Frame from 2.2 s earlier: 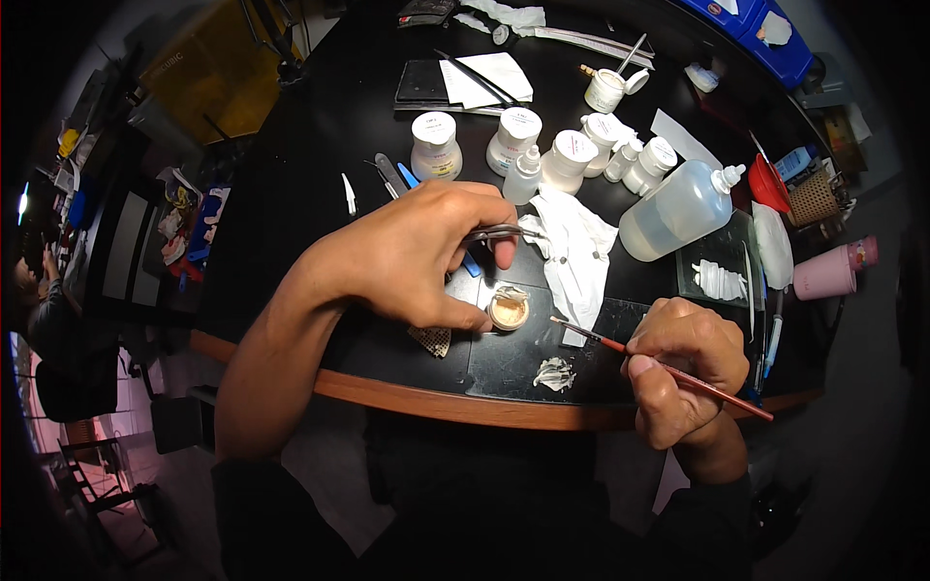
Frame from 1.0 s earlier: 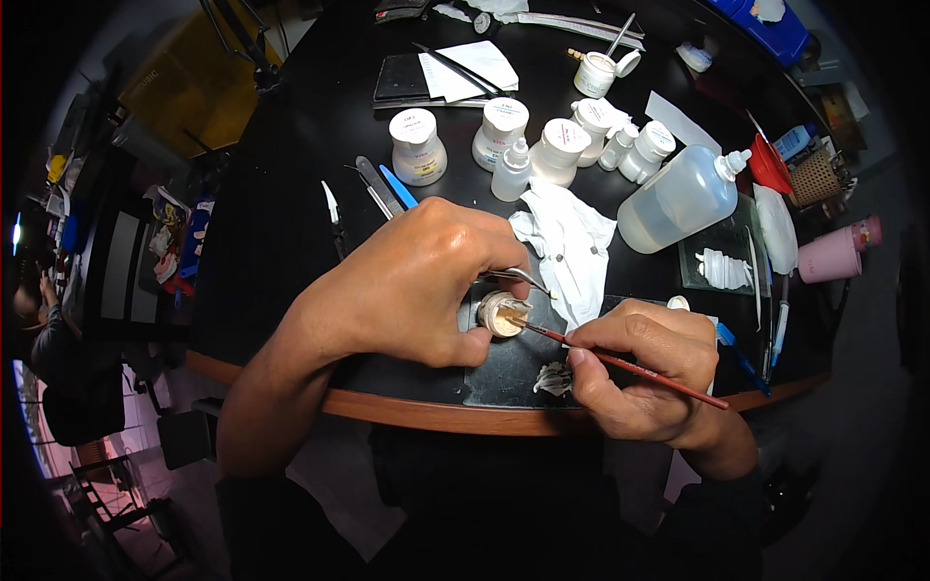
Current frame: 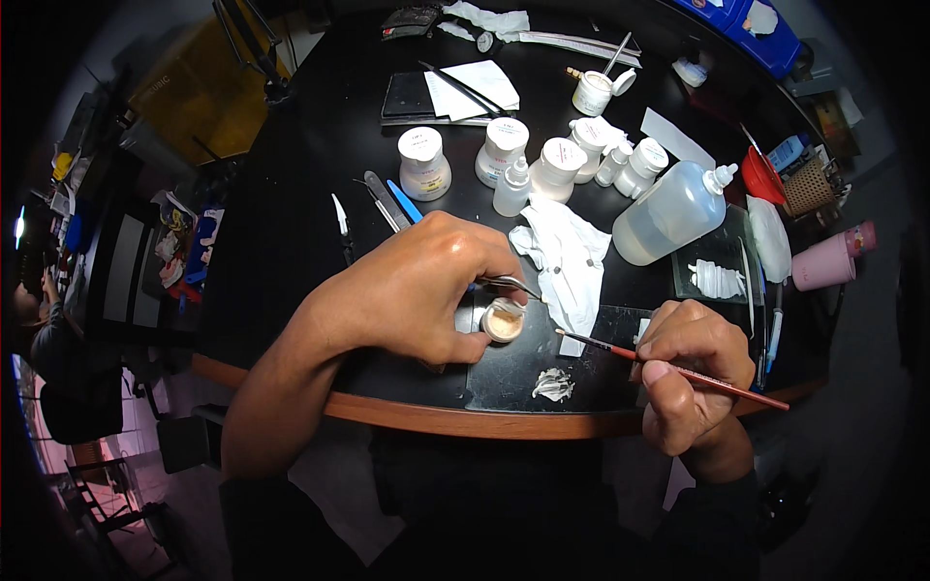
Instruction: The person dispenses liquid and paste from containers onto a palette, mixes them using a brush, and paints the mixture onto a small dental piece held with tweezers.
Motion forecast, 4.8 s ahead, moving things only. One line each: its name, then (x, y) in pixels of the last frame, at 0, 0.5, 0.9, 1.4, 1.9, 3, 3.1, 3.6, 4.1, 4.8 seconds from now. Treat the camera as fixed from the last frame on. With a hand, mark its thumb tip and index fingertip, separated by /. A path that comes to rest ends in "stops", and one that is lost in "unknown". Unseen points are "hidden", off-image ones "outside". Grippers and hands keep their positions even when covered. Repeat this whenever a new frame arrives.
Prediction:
red-handled fine brush: (673, 369) (675, 331) (660, 348) (655, 351) (655, 350) (656, 353) (656, 356) (654, 353) (652, 360) (668, 342)
curved metal tweezers: (491, 280) (463, 247) (480, 246) (485, 254) (485, 257) (486, 259) (486, 259) (486, 261) (488, 265) (482, 239)
tiny dental crown piece: (545, 301) (538, 260) (542, 267) (542, 276) (543, 275) (545, 277) (544, 278) (544, 279) (544, 283) (552, 260)
left hand: (480, 333)/(512, 291) (498, 265)/(508, 259) (515, 264)/(526, 253) (509, 281)/(519, 259) (509, 283)/(520, 262) (509, 284)/(523, 265) (508, 284)/(522, 265) (510, 292)/(521, 268) (507, 291)/(523, 269) (499, 272)/(526, 252)
right hand: (649, 365)/(648, 351) (645, 326)/(652, 308) (632, 334)/(636, 323) (623, 337)/(627, 328) (622, 336)/(627, 326) (626, 338)/(629, 329) (624, 339)/(627, 329) (625, 338)/(628, 328) (632, 346)/(626, 336) (638, 324)/(643, 315)

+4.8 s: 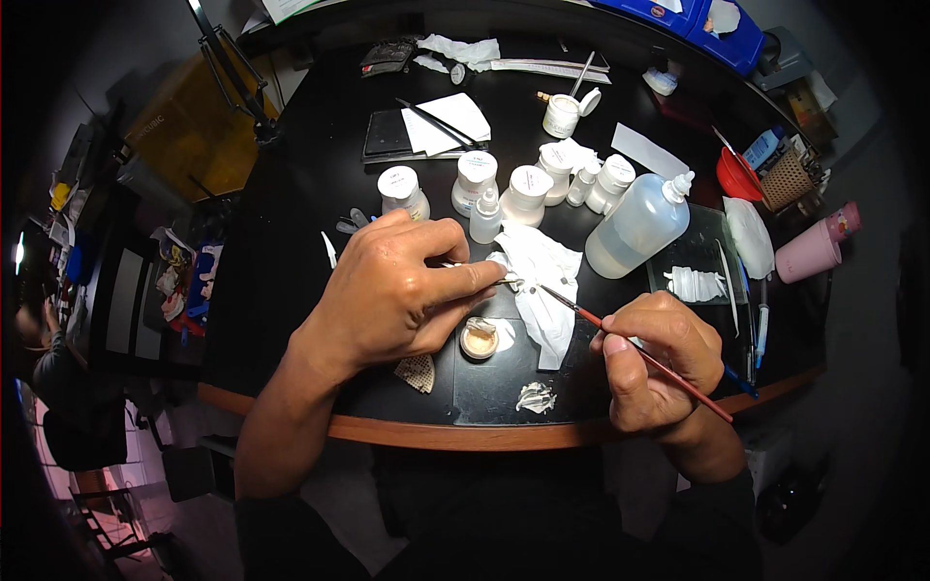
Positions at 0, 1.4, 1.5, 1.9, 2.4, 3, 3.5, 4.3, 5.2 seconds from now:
tiny dental crown piece: (523, 282) (532, 271) (531, 261) (530, 277) (527, 280) (528, 282) (527, 284) (520, 284) (518, 288)
left hand: (475, 297)/(497, 276) (460, 281)/(500, 264) (468, 281)/(500, 261) (469, 286)/(494, 268) (469, 287)/(497, 269) (470, 292)/(499, 268) (472, 289)/(500, 266) (470, 289)/(502, 266) (477, 278)/(501, 261)

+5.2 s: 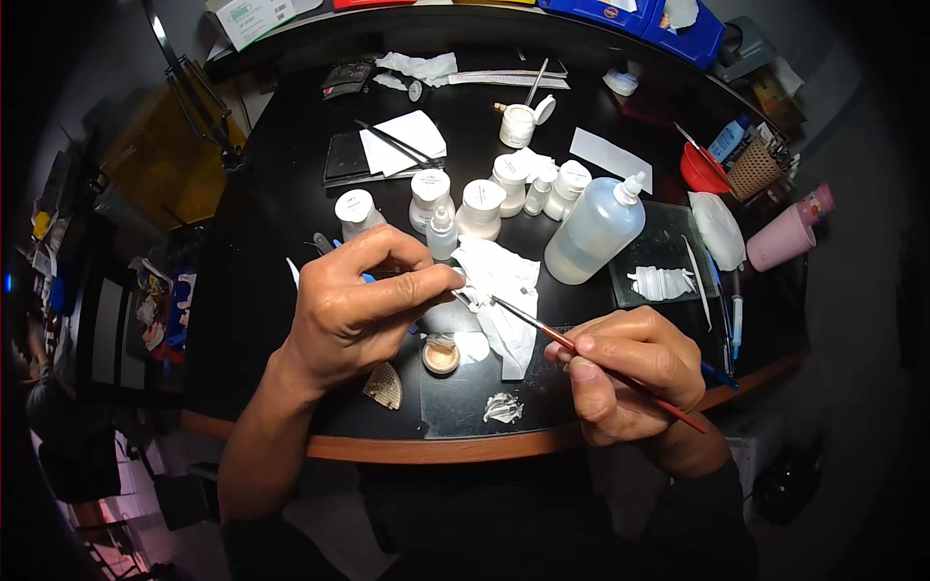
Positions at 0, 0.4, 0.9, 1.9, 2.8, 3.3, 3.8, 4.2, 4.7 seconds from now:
red-handled fine brush: (599, 362) (589, 367) (590, 374) (584, 350) (589, 363) (584, 369) (589, 364) (591, 351) (578, 342)
curved metal tweezers: (416, 273) (410, 270) (408, 270) (417, 272) (412, 273) (416, 273) (411, 267) (437, 280) (436, 296)
tiny dental crown piece: (474, 302) (477, 305) (480, 311) (484, 284) (482, 304) (479, 307) (484, 300) (480, 282) (476, 275)
right hand: (572, 353)/(574, 340) (555, 367)/(566, 351) (557, 370)/(566, 358) (562, 339)/(561, 326) (563, 352)/(564, 341) (553, 365)/(558, 351) (563, 357)/(561, 345) (559, 342)/(565, 333) (548, 334)/(551, 317)

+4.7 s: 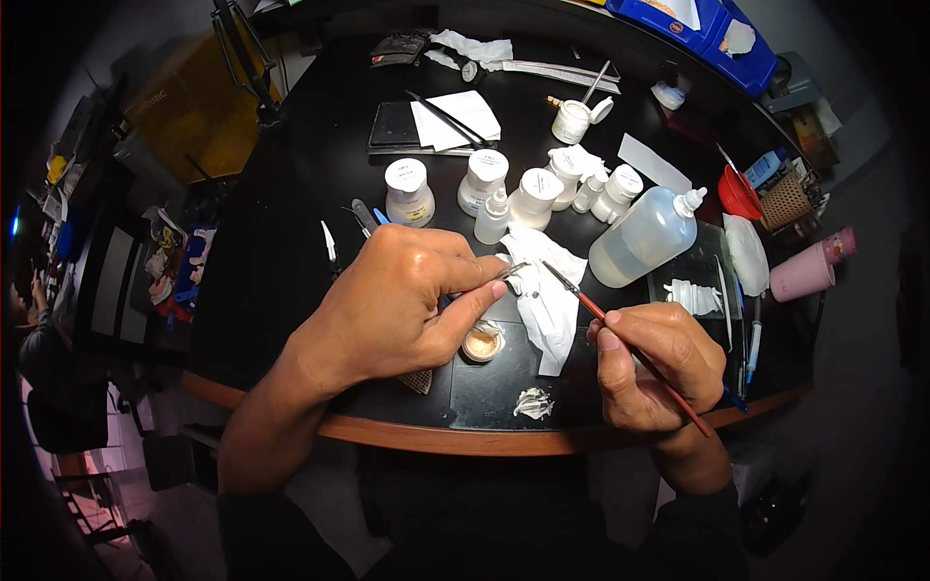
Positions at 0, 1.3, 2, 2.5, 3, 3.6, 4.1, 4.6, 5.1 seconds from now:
red-handled fine brush: (628, 344) (611, 351) (611, 344) (620, 372) (571, 383) (574, 384) (630, 350) (597, 352) (602, 359)
curved metal tweezers: (485, 280) (467, 285) (467, 285) (473, 285) (482, 295) (483, 295) (476, 282) (484, 290) (483, 293)
tiny dental crown piece: (529, 264) (523, 263) (522, 262) (504, 264) (509, 277) (511, 277) (501, 267) (513, 275) (515, 280)
left hand: (491, 290)/(500, 273) (487, 282)/(489, 280) (490, 279)/(491, 279) (471, 369)/(488, 291) (468, 362)/(490, 305) (463, 354)/(491, 302) (467, 293)/(485, 271) (473, 299)/(481, 290) (469, 301)/(486, 285)
right hand: (597, 332)/(607, 315) (580, 338)/(587, 324) (584, 335)/(590, 324) (583, 367)/(583, 359) (540, 373)/(534, 360) (545, 374)/(540, 359) (605, 338)/(609, 321) (568, 338)/(572, 320) (571, 342)/(572, 326)

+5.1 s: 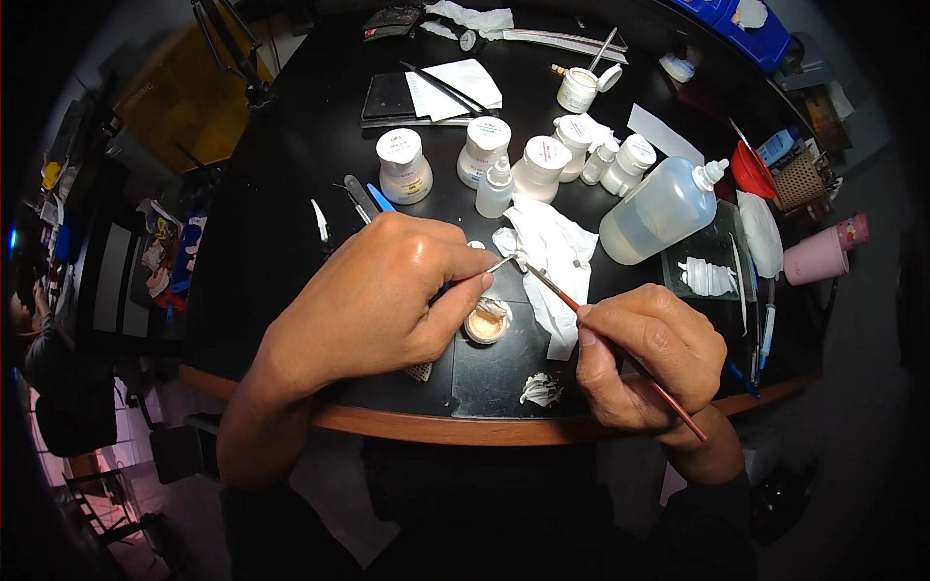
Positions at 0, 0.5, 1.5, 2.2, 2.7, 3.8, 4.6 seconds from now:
red-handled fine brush: (616, 346) (607, 366) (620, 371) (620, 336) stops
left hand: (470, 281)/(488, 263) (466, 348)/(488, 270) (456, 334)/(485, 276) (470, 286)/(481, 268) (464, 286)/(487, 266) unknown
right hand: (582, 326)/(583, 309) (567, 353)/(564, 342) (580, 356)/(576, 345) (585, 317)/(586, 303) (599, 321)/(599, 304) (596, 326)/(594, 310) (594, 324)/(593, 311)

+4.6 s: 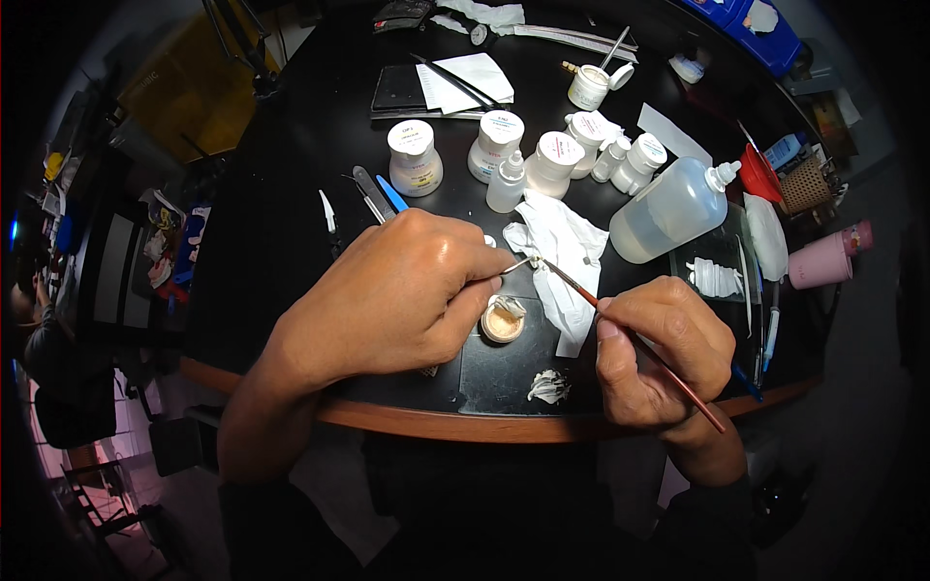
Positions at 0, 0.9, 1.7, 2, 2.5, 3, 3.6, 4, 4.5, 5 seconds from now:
red-handled fine brush: (634, 338) (617, 345) (637, 343) (632, 348) (624, 351) (634, 342) (660, 336) (646, 325) (632, 326) (626, 327)
curved metal tweezers: (503, 272) (501, 264) (487, 260) (486, 258) (482, 256) (487, 245) (486, 216) (467, 230) (466, 233) (465, 238)
tiny dental crown piece: (535, 259) (528, 253) (525, 260) (523, 257) (521, 255) (522, 241) (519, 209) (530, 229) stops
left hand: (480, 283)/(501, 262) (488, 274)/(507, 251) (466, 263)/(436, 291) (463, 262)/(440, 286) (459, 259)/(441, 287) (470, 246)/(442, 286) (467, 235)/(463, 222) (476, 259)/(497, 224) (477, 261)/(498, 226) (474, 260)/(489, 232)
right hand: (604, 321)/(604, 308) (587, 323)/(588, 305) (609, 337)/(623, 320) (602, 343)/(616, 328) (595, 344)/(608, 329) (601, 329)/(617, 314) (626, 320)/(635, 307) (615, 308)/(618, 291) (604, 313)/(605, 292) (596, 308)/(600, 288)

